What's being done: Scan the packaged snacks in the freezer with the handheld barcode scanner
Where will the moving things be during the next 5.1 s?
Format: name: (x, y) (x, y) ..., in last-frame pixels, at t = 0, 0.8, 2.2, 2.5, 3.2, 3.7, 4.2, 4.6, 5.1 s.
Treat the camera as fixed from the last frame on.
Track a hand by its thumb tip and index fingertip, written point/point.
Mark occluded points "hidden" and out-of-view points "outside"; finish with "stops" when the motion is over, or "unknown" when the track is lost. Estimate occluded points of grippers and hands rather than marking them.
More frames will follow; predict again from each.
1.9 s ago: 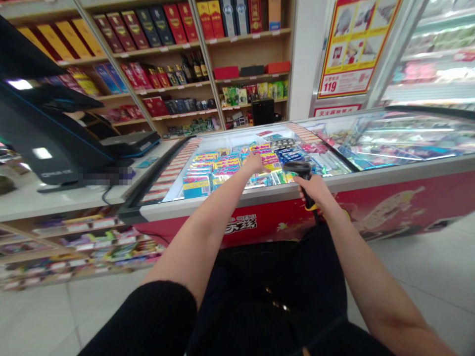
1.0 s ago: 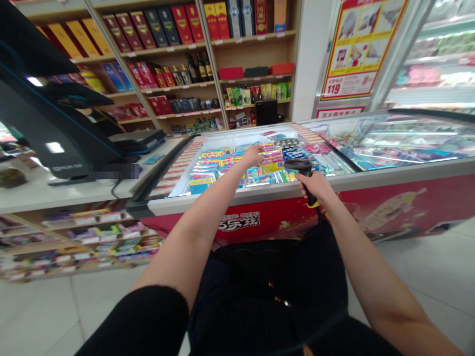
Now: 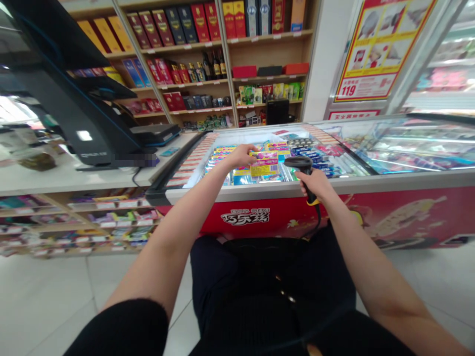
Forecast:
black and yellow barcode scanner: (304, 169) (294, 170) (311, 169) (313, 168) (312, 170) (310, 172) (308, 170) stops
yellow and pink snack pack: (263, 163) (248, 169) hidden hidden hidden hidden hidden hidden hidden
yellow, pink and blue snack pack: hidden (276, 152) hidden (278, 148) (281, 158) (281, 160) (277, 158) (275, 158) (273, 157)
left hand: (257, 163)/(258, 155) (241, 172)/(243, 162) unknown
right hand: (293, 174)/(301, 177) (285, 176)/(292, 179) (303, 175)/(309, 178) (306, 174)/(311, 176) (303, 176)/(310, 179) (301, 176)/(307, 180) (298, 176)/(305, 181) stops

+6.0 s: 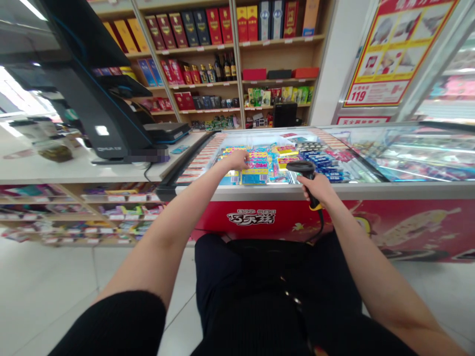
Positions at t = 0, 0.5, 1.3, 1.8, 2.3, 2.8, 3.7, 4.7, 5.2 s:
black and yellow barcode scanner: (306, 173) (306, 174) (314, 174) (322, 174) (322, 176) (323, 176) (319, 173) (311, 171) (301, 173)
yellow and pink snack pack: (287, 152) (287, 152) (289, 155) (291, 159) (294, 164) (299, 170) (289, 157) (281, 159) (252, 171)
left hand: (248, 170)/(248, 163) (243, 172)/(245, 167) (279, 152)/(279, 149) (286, 170)/(282, 161) (291, 177)/(285, 167) (293, 183)/(290, 170) (282, 158)/(281, 154) (277, 158)/(276, 153) (249, 172)/(248, 165)
right hand: (297, 178)/(303, 181) (297, 179)/(303, 182) (305, 179)/(311, 183) (313, 179)/(320, 183) (312, 180)/(319, 184) (313, 180)/(319, 184) (308, 178)/(316, 182) (303, 178)/(309, 180) (293, 179)/(299, 182)

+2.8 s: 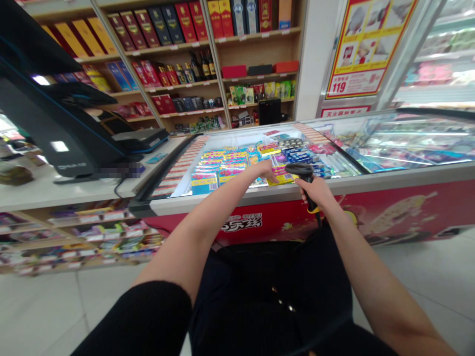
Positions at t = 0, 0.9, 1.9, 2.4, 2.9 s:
black and yellow barcode scanner: (304, 176) (299, 174) (291, 173) (281, 175) (276, 177)
yellow and pink snack pack: (280, 171) (268, 159) (260, 162) (231, 178) (202, 183)
left hand: (276, 185)/(273, 170) (263, 160)/(262, 155) (257, 161)/(256, 155) (228, 179)/(228, 170) (201, 184)/(199, 176)
right hand: (294, 181)/(301, 184) (289, 180)/(297, 183) (283, 180)/(289, 182) (274, 182)/(280, 184) (268, 184)/(275, 187)

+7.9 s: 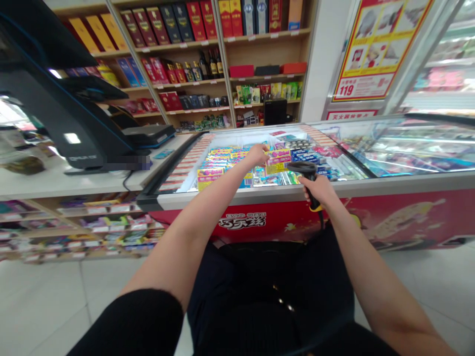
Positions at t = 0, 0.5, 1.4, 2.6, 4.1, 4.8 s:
black and yellow barcode scanner: (307, 175) (308, 174) (303, 174) (288, 175) (287, 166) (260, 146)
yellow and pink snack pack: (278, 160) (275, 161) (267, 159) (240, 179) (226, 170) (226, 170)
left hand: (270, 160)/(270, 153) (269, 159)/(268, 152) (262, 157)/(259, 152) (235, 181)/(233, 171) (259, 173)/(261, 166) (255, 184)/(256, 180)
right hand: (297, 179)/(305, 183) (298, 179)/(305, 184) (291, 180)/(301, 185) (280, 181)/(286, 186) (279, 167)/(283, 169) (255, 145)/(255, 148)

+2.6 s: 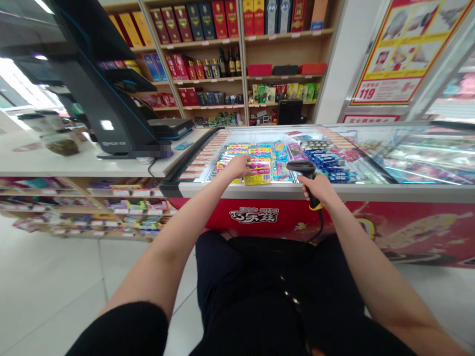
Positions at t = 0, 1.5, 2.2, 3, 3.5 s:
black and yellow barcode scanner: (306, 172) (305, 163) (278, 143) (260, 142) (302, 138)
yellow and pink snack pack: (258, 172) (246, 163) stops
sliding glass freezer lid: (235, 155) (237, 156) (235, 154) (221, 154) (221, 151)
left hand: (251, 175)/(250, 165) (275, 169)/(278, 162) (271, 179)/(271, 175) (248, 177)/(253, 170) (251, 175)/(257, 164)
right hand: (297, 178)/(303, 182) (296, 163)/(301, 166) (273, 142)/(273, 144) (257, 141)/(260, 143) (297, 139)/(298, 140)

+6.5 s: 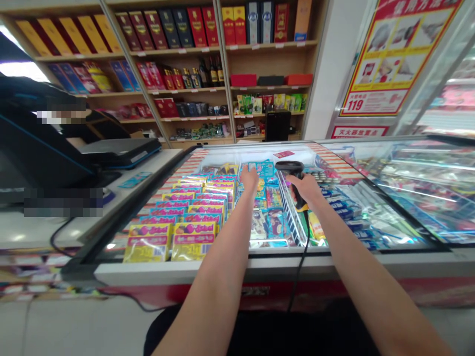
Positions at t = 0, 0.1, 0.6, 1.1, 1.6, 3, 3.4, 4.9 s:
black and yellow barcode scanner: (293, 176) (294, 177) (293, 178) (295, 176) (296, 175) (332, 163) (313, 167) (308, 169)
right hand: (283, 178)/(293, 181) (285, 178)/(293, 182) (287, 180)/(292, 187) (287, 178)/(293, 183) (287, 177)/(295, 181) (323, 161)/(326, 166) (305, 168)/(310, 172) (299, 171)/(304, 176)

